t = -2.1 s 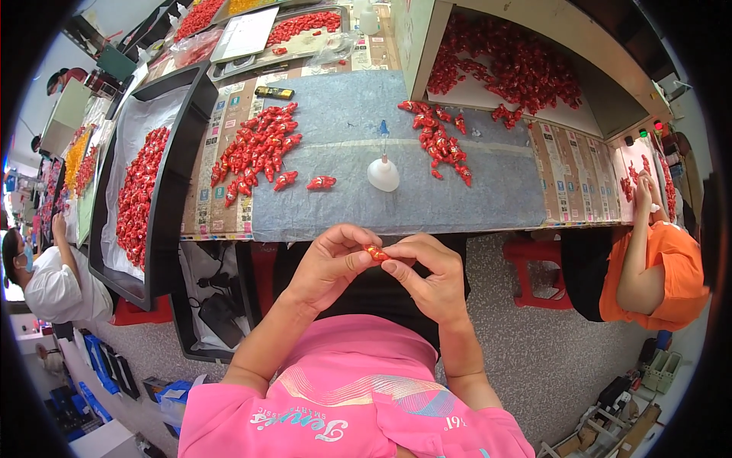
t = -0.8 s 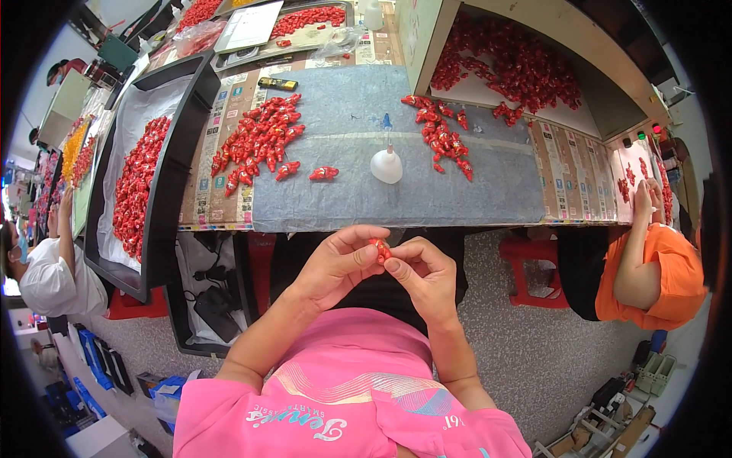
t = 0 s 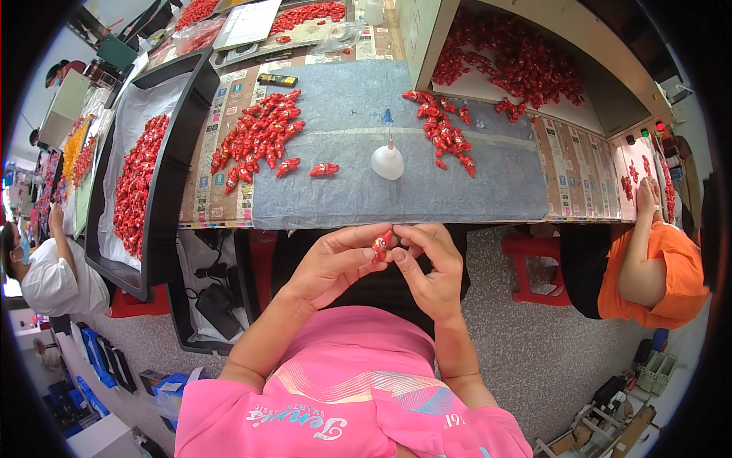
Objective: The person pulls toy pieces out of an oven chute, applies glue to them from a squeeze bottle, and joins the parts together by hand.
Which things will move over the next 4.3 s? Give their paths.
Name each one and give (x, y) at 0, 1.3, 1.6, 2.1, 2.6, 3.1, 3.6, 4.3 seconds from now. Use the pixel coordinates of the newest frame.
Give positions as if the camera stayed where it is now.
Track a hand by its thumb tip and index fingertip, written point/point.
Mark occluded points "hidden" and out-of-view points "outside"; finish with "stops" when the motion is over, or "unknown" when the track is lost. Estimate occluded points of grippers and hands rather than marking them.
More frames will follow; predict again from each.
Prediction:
left hand: (372, 251)/(387, 225) (376, 264)/(376, 239) (376, 266)/(374, 239) (377, 263)/(375, 235) (375, 261)/(372, 234) (373, 259)/(372, 235) (368, 258)/(367, 236) (364, 255)/(360, 232)
right hand: (395, 253)/(399, 229) (393, 260)/(398, 249) (392, 259)/(397, 248) (393, 259)/(398, 247) (395, 262)/(399, 250) (394, 265)/(400, 252) (391, 264)/(395, 251) (394, 250)/(397, 236)

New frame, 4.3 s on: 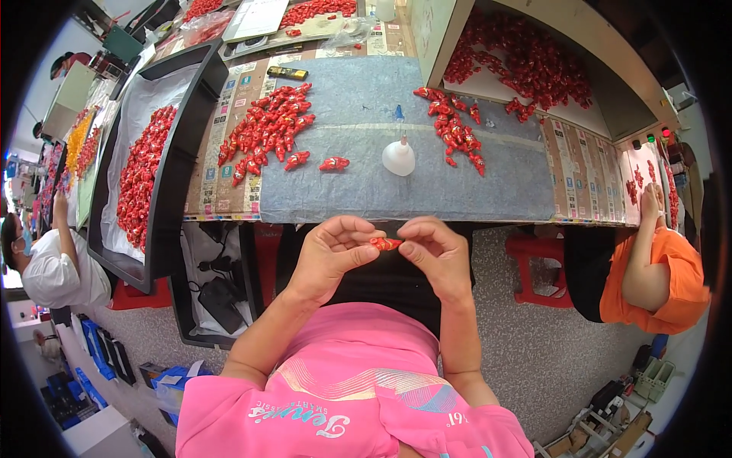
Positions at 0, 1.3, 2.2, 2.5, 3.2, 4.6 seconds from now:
white squeeze glue bottle: (398, 157) (436, 267) (432, 264) (431, 265) (448, 242) (408, 155)
small red toy figure: (385, 244) (372, 228) (372, 228) (372, 228) (374, 228) (389, 256)
left hand: (373, 251)/(369, 228) (362, 236)/(357, 214) unknown
right hand: (403, 246)/(406, 232) (410, 275)/(441, 253) (409, 270)/(433, 251) (408, 272)/(434, 250) (422, 248)/(450, 232) (395, 250)/(391, 241)

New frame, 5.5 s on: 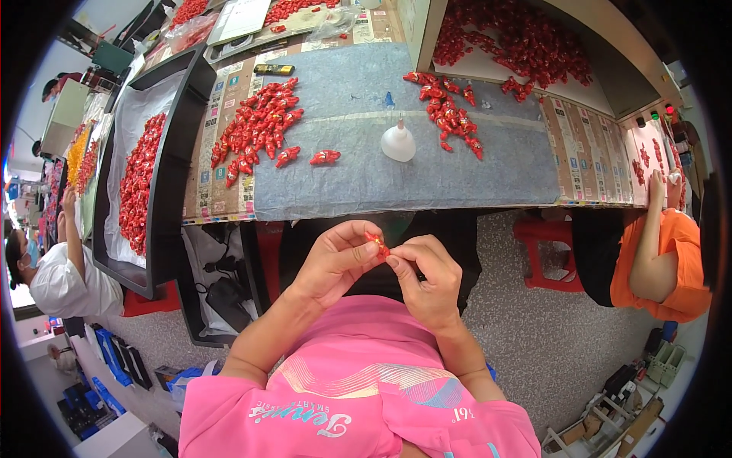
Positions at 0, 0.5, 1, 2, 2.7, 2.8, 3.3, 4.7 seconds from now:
small red toy figure: (379, 245) (376, 245) (378, 247) (382, 247) (324, 176) (321, 172) hidden hidden
small red toy figure: (475, 147) (475, 147) (475, 147) (475, 147) (475, 147) (475, 147) (475, 147) (351, 202)
left hand: (371, 245)/(376, 231) (369, 247)/(371, 232) (372, 253)/(373, 234) (366, 232)/(372, 238) (339, 186)/(329, 177) (334, 182)/(324, 173) (316, 155)/(316, 146) (346, 197)/(360, 183)
right hand: (391, 257)/(398, 251) (388, 257)/(395, 252) (388, 261)/(394, 249) (392, 255)/(394, 242) (403, 244)/(405, 231) (403, 245)/(406, 232) (461, 193)/(466, 184) (402, 171)/(423, 141)

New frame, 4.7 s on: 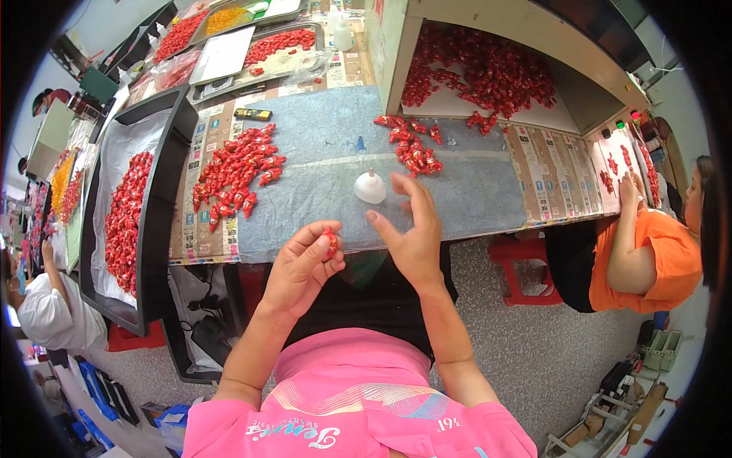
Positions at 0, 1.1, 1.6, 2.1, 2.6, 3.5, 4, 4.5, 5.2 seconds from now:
white squeeze glue bottle: (369, 188) (433, 259) (431, 257) (430, 256) (430, 259) (427, 265) stops
small red toy figure: (331, 243) (356, 246) (357, 247) (357, 248) (358, 249) (356, 256) stops
left hand: (326, 239)/(338, 225) (348, 253)/(358, 237) (349, 254)/(362, 239) (348, 253)/(363, 238) (351, 255)/(362, 240) (360, 266)/(355, 251) stops
right hand: (376, 212)/(395, 184) (417, 272)/(438, 246) (416, 265)/(433, 245) (418, 263)/(433, 245) (416, 265)/(433, 247) stops

